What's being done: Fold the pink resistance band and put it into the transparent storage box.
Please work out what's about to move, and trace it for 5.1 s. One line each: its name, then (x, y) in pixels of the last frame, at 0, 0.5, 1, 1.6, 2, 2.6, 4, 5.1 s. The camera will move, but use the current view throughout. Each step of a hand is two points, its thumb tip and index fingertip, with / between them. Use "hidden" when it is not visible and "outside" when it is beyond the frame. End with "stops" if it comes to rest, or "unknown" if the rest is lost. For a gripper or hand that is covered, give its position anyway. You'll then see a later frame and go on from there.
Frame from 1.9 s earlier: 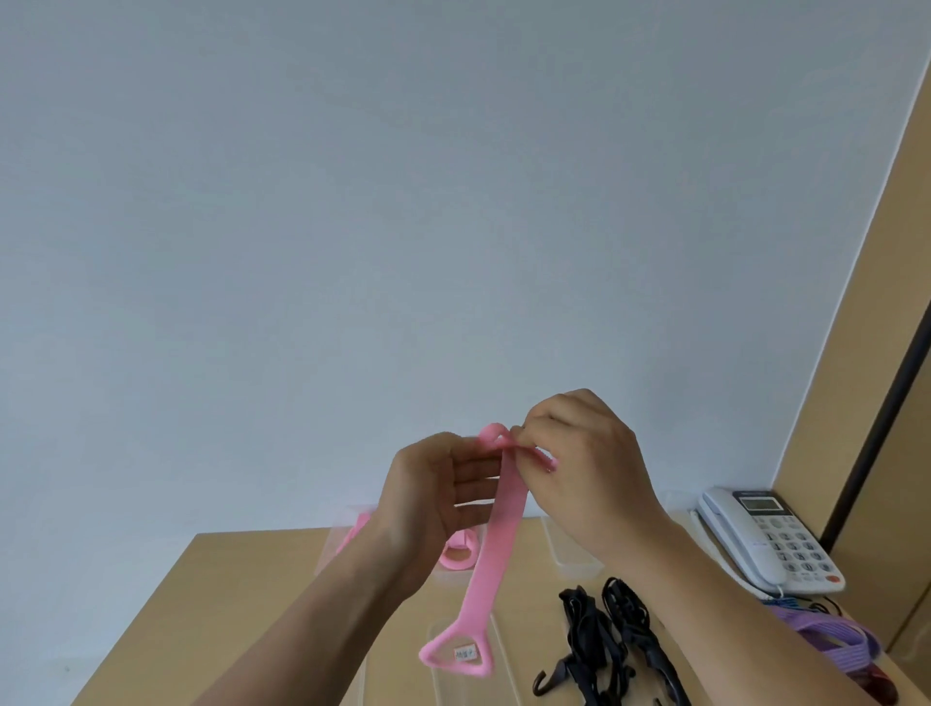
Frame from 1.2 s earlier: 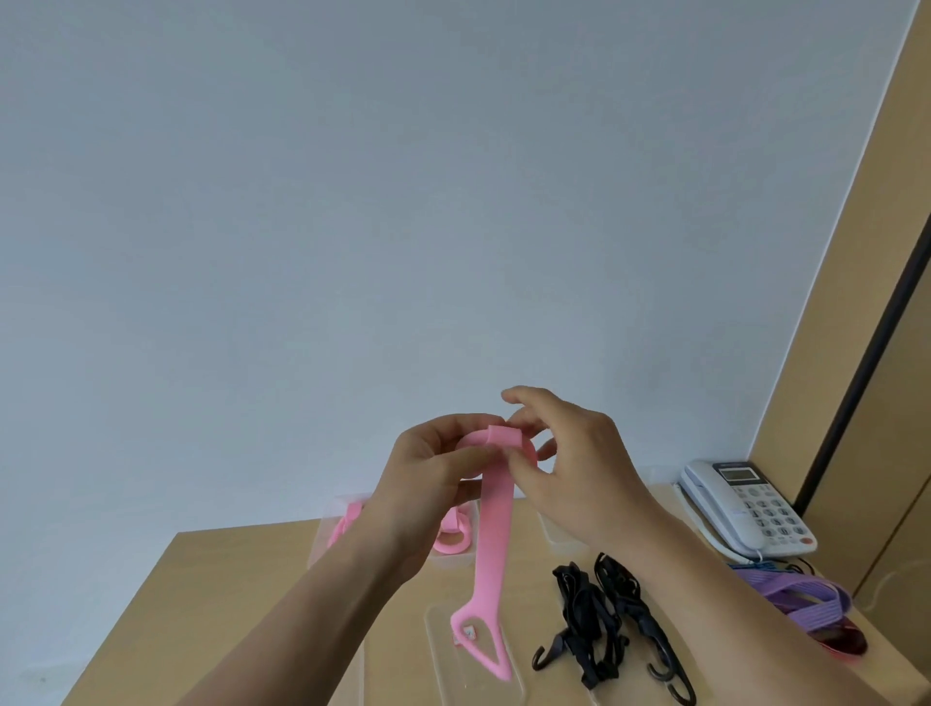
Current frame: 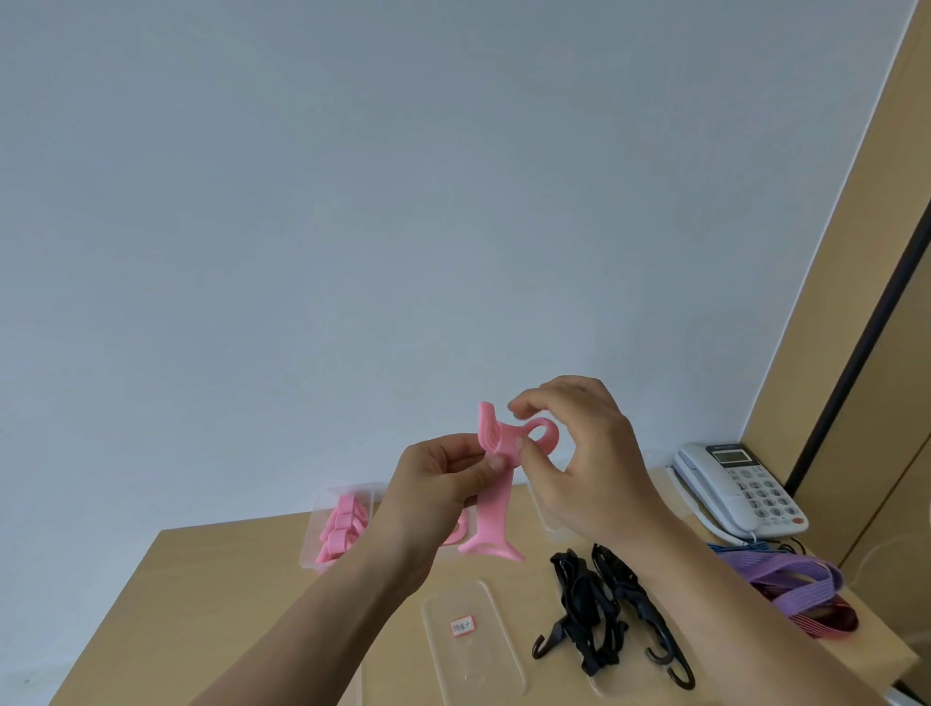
pink resistance band: (499, 473) (487, 503) (486, 520) (503, 517) (527, 519) (500, 535) (385, 619) (439, 527)
left hand: (499, 457)/(510, 449) (493, 496)/(503, 491) (459, 448)/(499, 490) (503, 489)/(516, 477) (516, 521)/(534, 518) (499, 505)/(512, 516) (387, 604)/(412, 580) (439, 513)/(440, 517)
right hand: (527, 439)/(514, 413) (508, 463)/(495, 457) (509, 491)/(487, 474) (527, 484)/(504, 475) (546, 478)/(534, 460) (528, 504)/(517, 498) (407, 605)/(393, 604) (445, 538)/(441, 510)

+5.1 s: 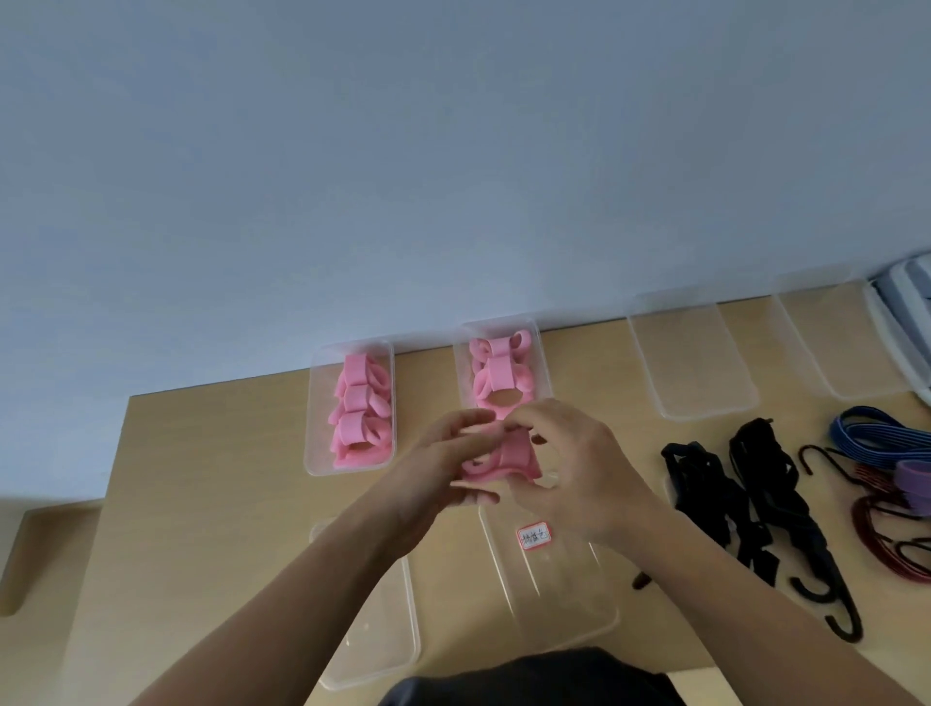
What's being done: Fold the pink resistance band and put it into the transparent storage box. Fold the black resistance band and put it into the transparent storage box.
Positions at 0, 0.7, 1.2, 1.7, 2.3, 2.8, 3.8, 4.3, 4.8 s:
pink resistance band: (503, 453) (497, 417) (511, 413) stops
black resistance band with hooks: (713, 502) (713, 502) (713, 502) (713, 502) (719, 566) outside outside outside outside
left hand: (503, 439)/(500, 422) (459, 415)/(462, 417) (535, 480)/(536, 461) (644, 533)/(644, 515) (658, 627)/(636, 562) outside outside unknown
right hand: (514, 476)/(505, 430) (504, 415)/(497, 405) (596, 503)/(600, 477) (669, 545)/(753, 525) (789, 645)/(778, 615) unknown

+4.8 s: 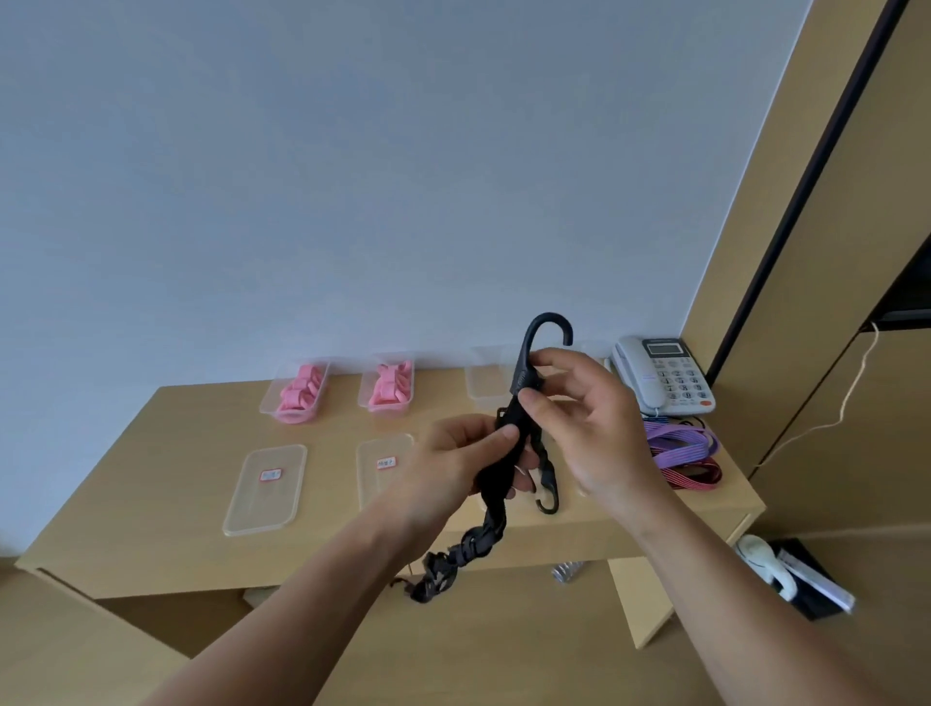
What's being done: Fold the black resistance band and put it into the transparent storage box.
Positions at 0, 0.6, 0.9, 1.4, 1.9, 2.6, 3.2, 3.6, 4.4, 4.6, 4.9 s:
black resistance band with hooks: (496, 488) (514, 502) (491, 487) (465, 464) (492, 472) (472, 451) (489, 457) (489, 470) (489, 463) (486, 469) (497, 444)
left hand: (511, 430)/(526, 450) (521, 432)/(538, 417) (505, 442)/(520, 398) (476, 443)/(489, 430) (491, 421)/(511, 442) (476, 398)/(500, 387) (480, 411)/(515, 451) (484, 414)/(516, 445) (483, 408)/(518, 409) (475, 398)/(514, 410) (488, 410)/(523, 444)
right hand: (522, 393)/(526, 364) (544, 402)/(518, 395) (498, 402)/(500, 369) (490, 387)/(490, 352) (505, 382)/(508, 345) (473, 425)/(495, 366) (497, 413)/(502, 371) (504, 418)/(494, 379) (479, 453)/(486, 400) (480, 454)/(487, 393) (492, 421)/(503, 358)

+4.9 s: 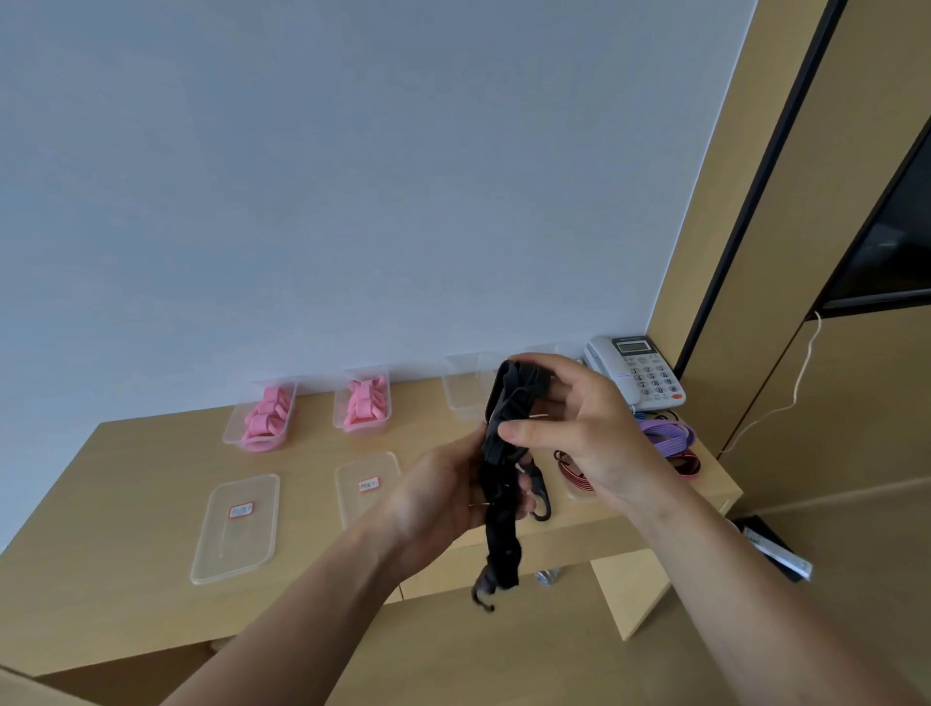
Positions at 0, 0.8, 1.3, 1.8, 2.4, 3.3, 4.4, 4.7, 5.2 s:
black resistance band with hooks: (503, 459) (504, 444) (499, 462) (486, 444) (431, 440) (468, 482) (384, 468) (408, 436) (473, 370)
left hand: (492, 424)/(530, 456) (496, 451)/(511, 465) (465, 395)/(525, 430) (495, 406)/(497, 405) (439, 425)/(416, 385) (479, 531)/(482, 467) (397, 446)/(394, 431) (387, 380)/(420, 398) (453, 369)/(451, 379)
right hand: (502, 436)/(506, 369) (514, 418)/(523, 347) (495, 442)/(495, 383) (473, 467)/(521, 380) (496, 506)/(491, 472) (516, 483)/(506, 434) (399, 424)/(386, 418) (380, 423)/(390, 420) (463, 372)/(471, 347)

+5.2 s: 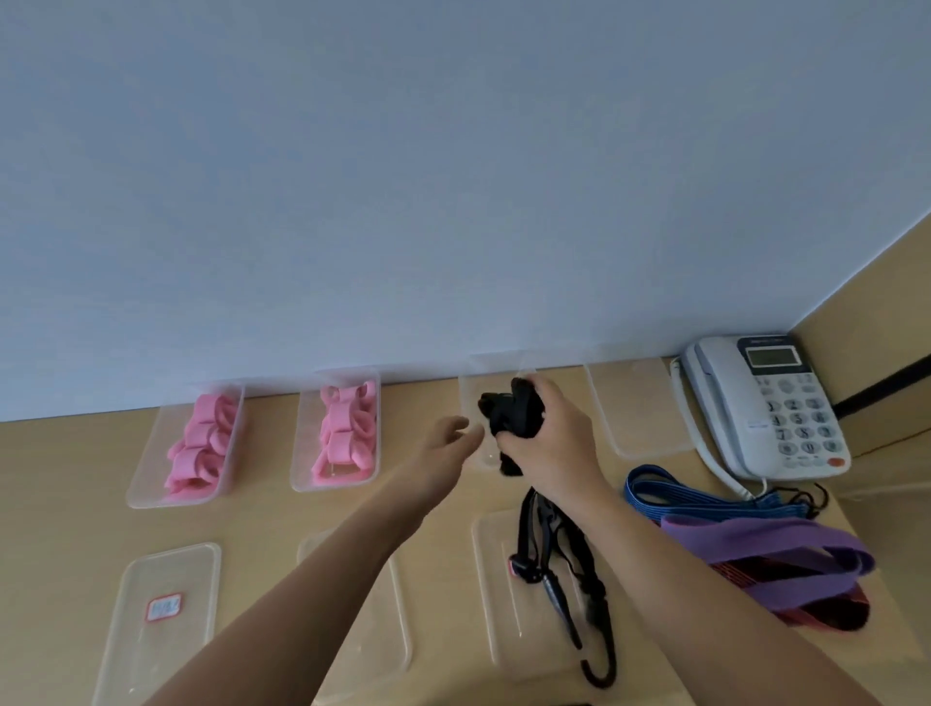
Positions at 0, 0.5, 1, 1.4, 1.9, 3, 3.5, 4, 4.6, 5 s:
black resistance band with hooks: (512, 416) (500, 379) (499, 381) (501, 379) (500, 397) stops
black resistance band with hooks: (560, 560) (560, 560) (560, 560) (560, 560) (560, 560) (558, 532) outside outside outside hidden
left hand: (478, 421)/(475, 421) (471, 437)/(474, 427) (470, 436)/(473, 428) (472, 437)/(476, 427) (473, 436)/(476, 427) (471, 553)/(475, 545) outside/(582, 632) outside unknown
right hand: (495, 434)/(512, 382) (486, 417)/(488, 359) (505, 407)/(514, 388) (517, 432)/(513, 406) (509, 396)/(520, 386) (545, 550)/(550, 515) (641, 687)/(648, 666) outside unknown

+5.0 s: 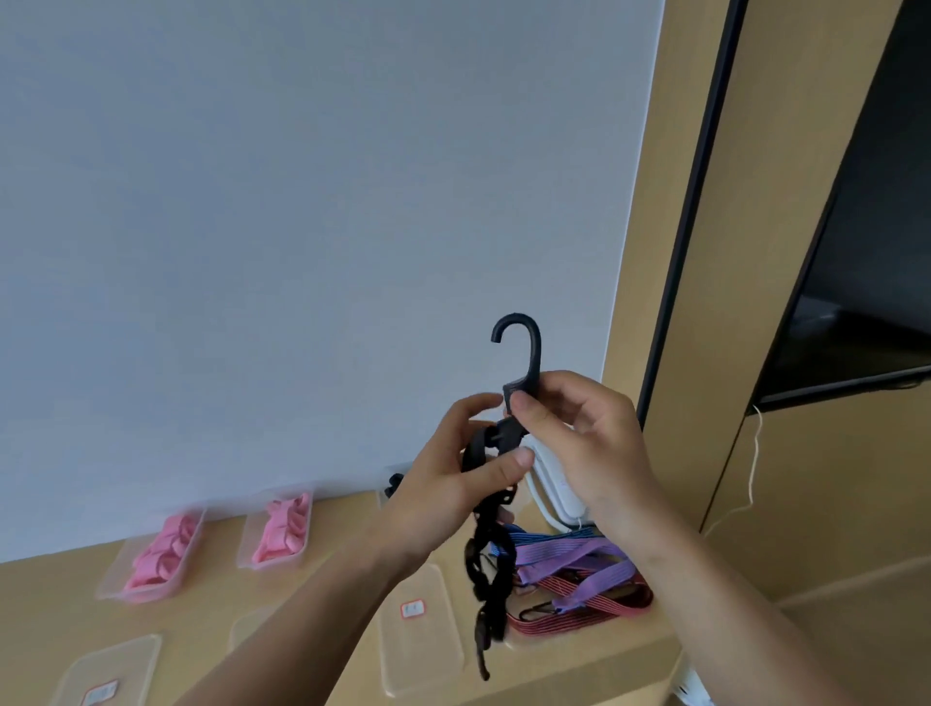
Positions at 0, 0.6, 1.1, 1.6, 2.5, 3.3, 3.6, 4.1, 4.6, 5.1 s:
black resistance band with hooks: (492, 495) (504, 496) (538, 498) (521, 498) (481, 495) (503, 519) (494, 506) (498, 507) (497, 500) (497, 548)
left hand: (530, 453)/(517, 410) (499, 432)/(529, 425) (507, 410)/(563, 433) (518, 428)/(546, 435) (499, 426)/(526, 435) (502, 423)/(534, 454) (508, 436)/(522, 454) (502, 461)/(537, 475) (505, 477)/(516, 483) (466, 424)/(521, 433)
right hand: (514, 397)/(507, 389) (559, 382)/(537, 378) (554, 374)/(519, 360) (543, 372)/(517, 360) (508, 363)/(491, 347) (510, 422)/(484, 414) (493, 414)/(488, 395) (506, 408)/(508, 373) (511, 407)/(515, 378) (481, 473)/(477, 436)

